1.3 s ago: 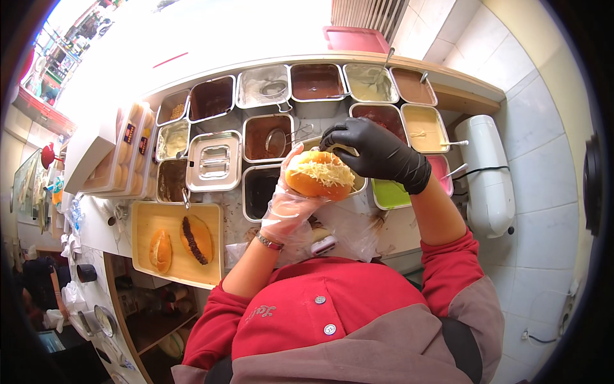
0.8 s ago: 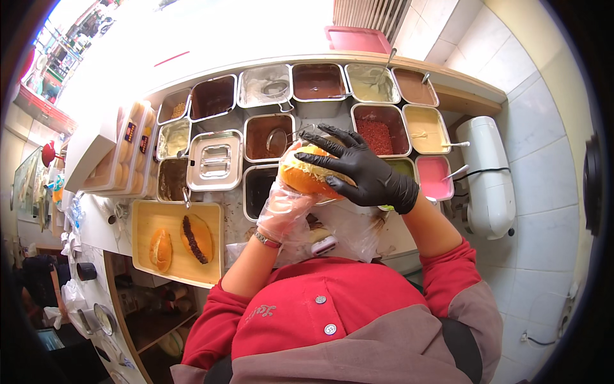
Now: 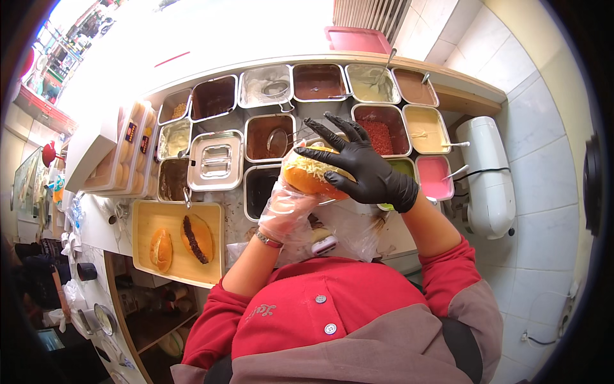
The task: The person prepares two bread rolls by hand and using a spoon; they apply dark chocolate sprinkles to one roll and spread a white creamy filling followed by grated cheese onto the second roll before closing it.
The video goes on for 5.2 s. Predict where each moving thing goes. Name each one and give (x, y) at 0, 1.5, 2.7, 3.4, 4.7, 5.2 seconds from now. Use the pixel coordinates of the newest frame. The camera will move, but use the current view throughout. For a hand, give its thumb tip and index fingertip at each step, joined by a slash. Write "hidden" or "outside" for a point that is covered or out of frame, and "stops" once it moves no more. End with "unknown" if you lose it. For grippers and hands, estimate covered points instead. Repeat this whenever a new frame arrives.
left hand: (336, 195)/(310, 144) (303, 169)/(312, 151) (298, 171)/(311, 151) (289, 157)/(311, 147) (289, 158)/(308, 147) (289, 165)/(304, 149)
right hand: (325, 182)/(303, 156) (342, 167)/(326, 139) (332, 180)/(317, 150) (324, 180)/(310, 147) (319, 182)/(316, 175) (341, 167)/(326, 152)

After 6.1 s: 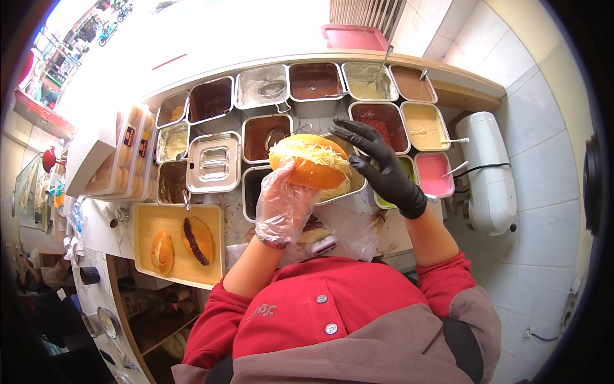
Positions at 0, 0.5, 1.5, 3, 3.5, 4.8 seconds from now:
left hand: (290, 165)/(302, 149) (282, 162)/(295, 146) (286, 164)/(298, 149) (301, 172)/(307, 150) (308, 176)/(310, 153) (274, 171)/(287, 150)
right hand: (348, 164)/(335, 136) (339, 181)/(347, 148) (336, 182)/(329, 142) (323, 182)/(313, 144) (299, 182)/(294, 142) (348, 157)/(343, 141)

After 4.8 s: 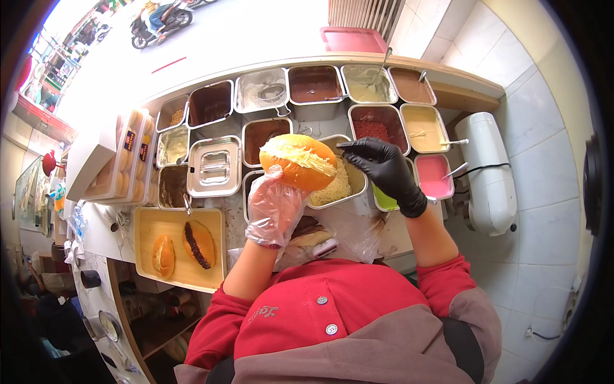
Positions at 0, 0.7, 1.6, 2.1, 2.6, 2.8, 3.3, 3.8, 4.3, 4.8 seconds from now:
bread roll with grated cheese: (298, 162) (276, 155) (285, 161) (294, 158) stops
left hand: (275, 175)/(288, 153) (256, 170)/(265, 146) (268, 176)/(275, 159) (277, 170)/(288, 148) (275, 170)/(286, 148) (277, 172)/(287, 149) (279, 174)/(289, 150) stops
right hand: (348, 160)/(343, 144) (338, 175)/(335, 165) (337, 153)/(333, 149) (325, 160)/(321, 142) (335, 168)/(332, 149) (331, 172)/(334, 139) (324, 176)/(323, 147) (324, 201)/(313, 153) (327, 201)/(314, 154) (329, 196)/(319, 145)

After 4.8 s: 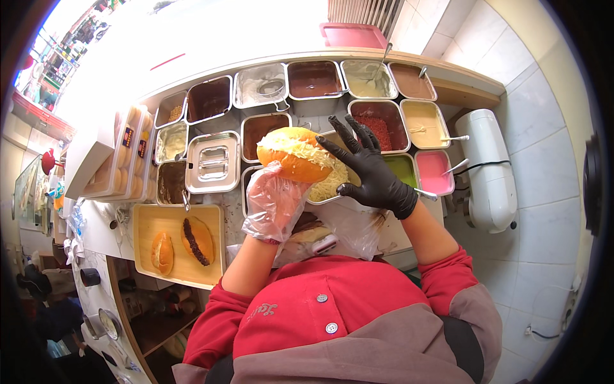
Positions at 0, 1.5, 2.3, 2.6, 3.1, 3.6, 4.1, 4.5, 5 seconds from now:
bread roll with grated cheese: (295, 155) (277, 156) (301, 159) stops
left hand: (277, 166)/(292, 143) (259, 172)/(266, 150) (288, 174)/(293, 154) (285, 172)/(294, 147) stops
right hand: (328, 192)/(318, 140) (321, 181)/(321, 172) (318, 154)/(313, 144) (318, 161)/(311, 144) (328, 162)/(319, 143) (327, 167)/(323, 139) (317, 169)/(316, 140) (340, 164)/(331, 136) (350, 164)/(335, 141)

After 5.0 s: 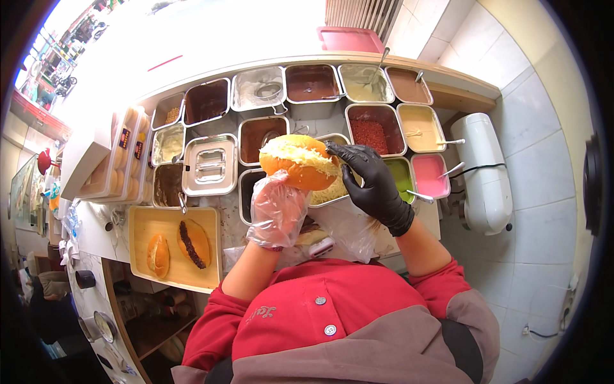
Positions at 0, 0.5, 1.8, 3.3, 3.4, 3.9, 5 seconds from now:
bread roll with grated cheese: (299, 162) (301, 162) (305, 165) (267, 166) (266, 167) (308, 168) (308, 167)
left hand: (282, 175)/(291, 151) (282, 174)/(292, 151) (289, 176)/(297, 153) (253, 179)/(257, 156) (256, 179)/(259, 156) (298, 177)/(300, 160) (299, 175)/(305, 156)
right hand: (348, 167)/(333, 144) (331, 181)/(322, 147) (326, 199)/(314, 147) (318, 174)/(316, 169) (327, 165)/(325, 160) (317, 160)/(311, 146) (320, 161)/(313, 147)

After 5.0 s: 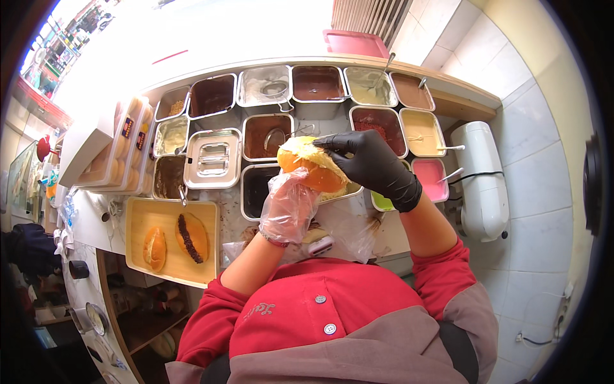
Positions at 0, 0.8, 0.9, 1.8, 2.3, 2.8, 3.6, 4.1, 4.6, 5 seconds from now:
left hand: (303, 172)/(309, 154) (304, 176)/(307, 158) (303, 174)/(307, 155) (308, 173)/(312, 152) (304, 175)/(310, 165) (290, 162)/(310, 148) (294, 149)/(315, 144) stops
right hand: (324, 160)/(318, 146) (323, 154)/(315, 139) (332, 157)/(319, 139) (318, 174)/(298, 147) (312, 175)/(296, 147) (332, 135)/(322, 129) (321, 164)/(306, 138) (312, 171)/(302, 145) (314, 179)/(304, 147) (318, 182)/(307, 149)

